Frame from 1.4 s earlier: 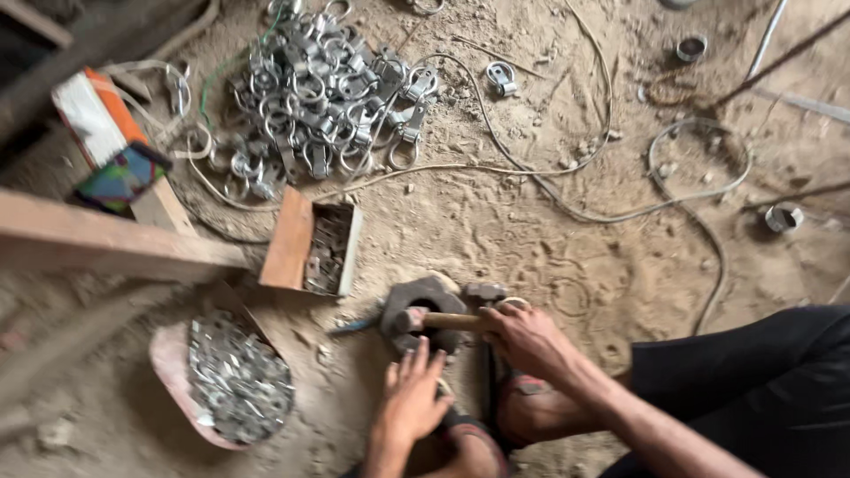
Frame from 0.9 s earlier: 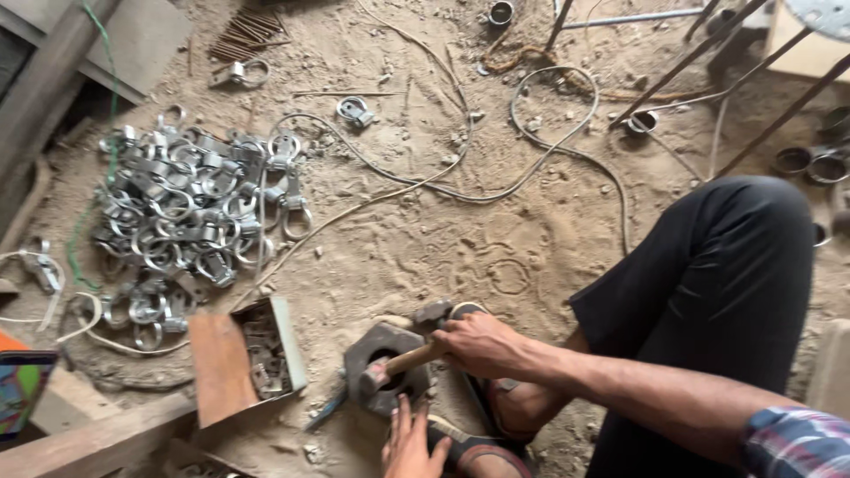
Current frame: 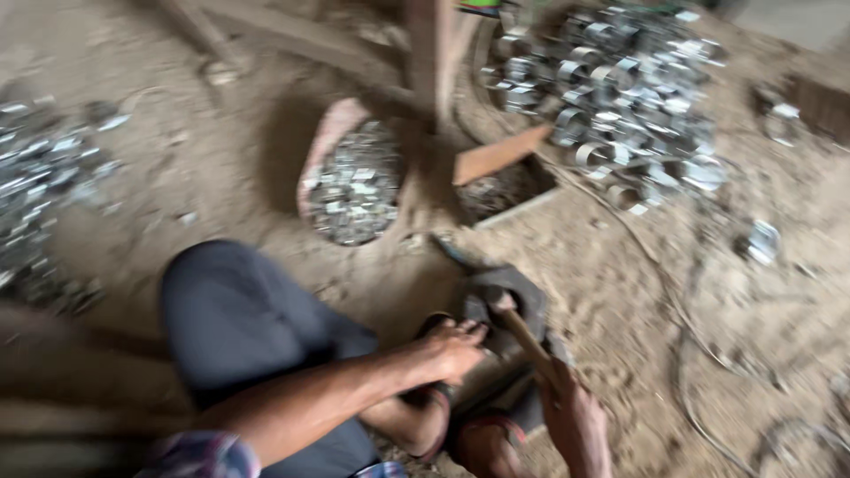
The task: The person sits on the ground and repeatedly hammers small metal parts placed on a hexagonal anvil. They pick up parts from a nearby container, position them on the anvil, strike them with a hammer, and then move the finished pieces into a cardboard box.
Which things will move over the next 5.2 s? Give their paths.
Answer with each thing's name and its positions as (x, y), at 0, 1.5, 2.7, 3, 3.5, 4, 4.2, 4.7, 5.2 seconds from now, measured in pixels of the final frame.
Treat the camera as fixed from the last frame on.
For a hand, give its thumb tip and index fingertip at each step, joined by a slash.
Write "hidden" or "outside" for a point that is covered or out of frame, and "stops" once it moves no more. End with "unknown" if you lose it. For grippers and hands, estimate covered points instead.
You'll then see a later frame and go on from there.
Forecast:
wooden-handled hammer: (527, 343) (562, 335) (550, 338) (551, 338) (550, 338) (554, 338) (555, 337) (545, 335) (547, 336)
left hand: (454, 386)/(483, 354) (489, 366)/(501, 316) (482, 371)/(494, 319) (481, 373)/(494, 321) (481, 372)/(492, 322) (481, 373)/(493, 322) (498, 320)/(491, 306) (383, 216)/(376, 193) (398, 220)/(390, 207)
right hand: (541, 380)/(551, 359) (584, 376)/(590, 358) (576, 385)/(579, 369) (574, 385)/(580, 366) (574, 386)/(579, 368) (576, 384)/(582, 365) (576, 384)/(580, 365) (569, 380)/(574, 362) (570, 382)/(576, 363)

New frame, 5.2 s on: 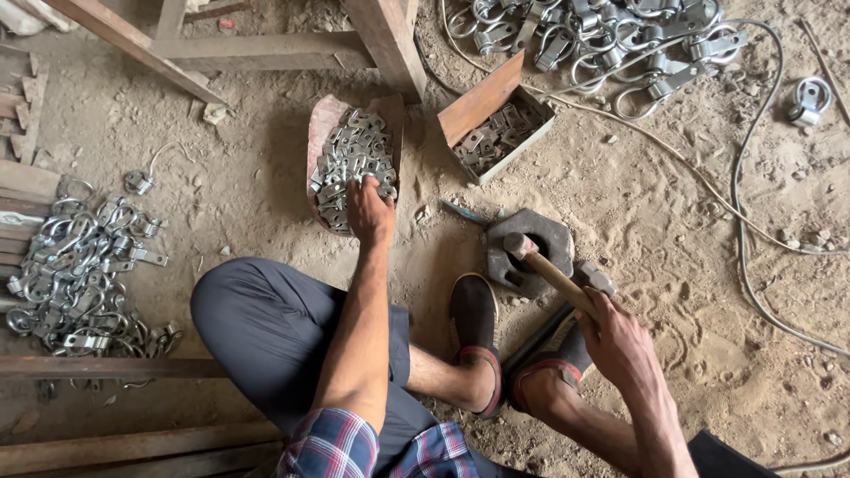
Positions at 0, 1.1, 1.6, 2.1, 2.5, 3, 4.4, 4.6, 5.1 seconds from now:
small metal plate with hole: (369, 178) (503, 224) stops
left hand: (387, 198)/(375, 188) (496, 229)/(493, 225) (500, 259)/(492, 240) (482, 307)/(494, 252) (481, 313)/(491, 263) stops
right hand: (583, 314)/(590, 294) (566, 303)/(594, 302) (565, 307)/(581, 292) (556, 300)/(574, 301) (555, 301)/(575, 302) (557, 304)/(574, 299) (556, 300)/(574, 297) (552, 300)/(574, 296) (558, 289)/(580, 308)

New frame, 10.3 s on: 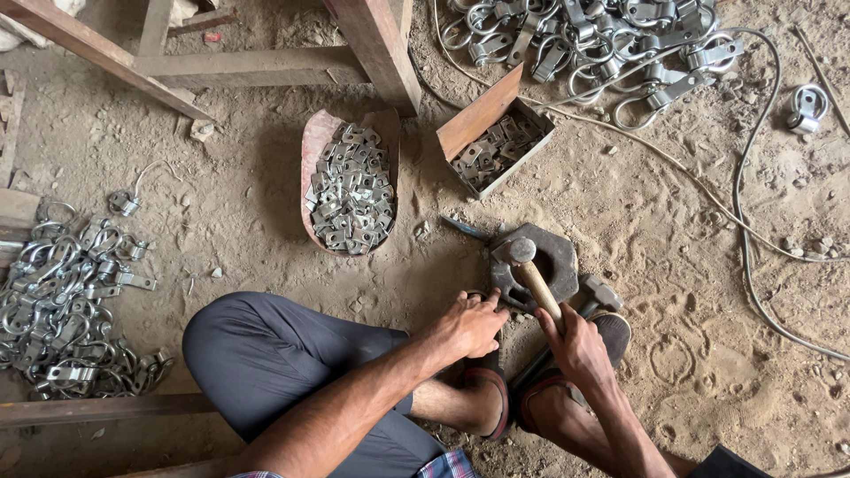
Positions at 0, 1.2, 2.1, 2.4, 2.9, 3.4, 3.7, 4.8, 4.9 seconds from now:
wooden-handled hammer: (539, 287) (540, 287) (541, 266) (562, 260) (566, 270) (573, 267) (573, 269) (577, 254) (560, 260)
left hand: (493, 348)/(501, 313) (497, 332)/(495, 298) (497, 321)/(488, 306) (500, 280)/(497, 249) (506, 254)/(493, 234) (509, 253)/(498, 249) (504, 246)/(499, 240) (442, 311)/(430, 289) (452, 308)/(440, 287)
right hand: (540, 314)/(555, 325) (541, 313)/(558, 325) (542, 292)/(559, 309) (565, 286)/(570, 316) (567, 297)/(577, 316) (573, 295)/(580, 319) (574, 296)/(581, 319) (584, 287)/(574, 305) (563, 286)/(559, 301)

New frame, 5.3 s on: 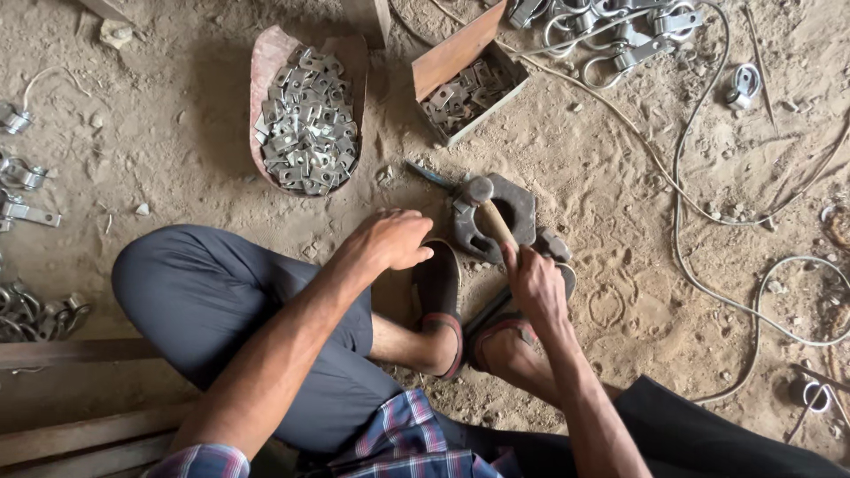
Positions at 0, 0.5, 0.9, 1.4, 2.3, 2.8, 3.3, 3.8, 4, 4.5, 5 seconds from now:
wooden-handled hammer: (497, 224) (512, 217) (499, 226) (513, 223) (527, 210) (527, 205) (531, 211) (528, 213) stops
small metal plate with hole: (464, 204) (464, 204) (464, 204) (464, 204) (464, 204) (457, 177) hidden hidden hidden hidden hidden
small metal plate with hole: hidden hidden hidden hidden hidden hidden hidden hidden (381, 95) (461, 191) (462, 189)
left hand: (429, 254)/(420, 233) (428, 253)/(415, 233) (431, 259)/(414, 245) (429, 249)/(412, 233) (438, 201)/(420, 175) (449, 172)/(446, 175) (356, 72)/(352, 63) (337, 114)/(335, 104) (375, 103)/(372, 102) (462, 213)/(461, 203) (467, 207)/(455, 199)
right hand: (508, 248)/(519, 268) (517, 240)/(512, 255) (508, 247)/(519, 265) (528, 244)/(530, 264) (540, 235)/(542, 257) (536, 234)/(537, 253) (544, 240)/(546, 259) (541, 244)/(542, 252) (537, 243)/(544, 244) (537, 242)/(548, 229) (535, 241)/(544, 228)

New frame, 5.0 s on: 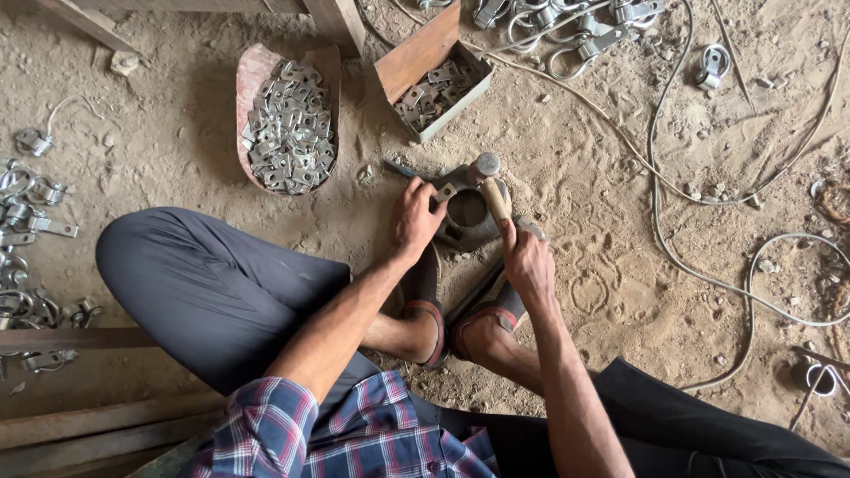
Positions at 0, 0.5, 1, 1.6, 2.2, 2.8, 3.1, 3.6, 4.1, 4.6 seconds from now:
wooden-handled hammer: (495, 200) (497, 202) (502, 194) (460, 211) (469, 209) (449, 207) (458, 209) stops
left hand: (444, 205)/(432, 198) (447, 202)/(431, 189) (412, 200)/(397, 164) (398, 217)/(382, 187) (400, 221)/(388, 189) (403, 225)/(394, 193) (407, 253)/(411, 222) (411, 253)/(411, 226) (412, 254)/(415, 226) (415, 260)/(419, 232)
right hand: (506, 231)/(516, 220) (508, 228)/(519, 241) (513, 219)/(513, 244) (463, 230)/(481, 251) (464, 218)/(473, 233) (456, 231)/(473, 231) (464, 232)/(476, 234) (465, 230)/(477, 227) (465, 232)/(479, 227) (469, 237)/(479, 239)

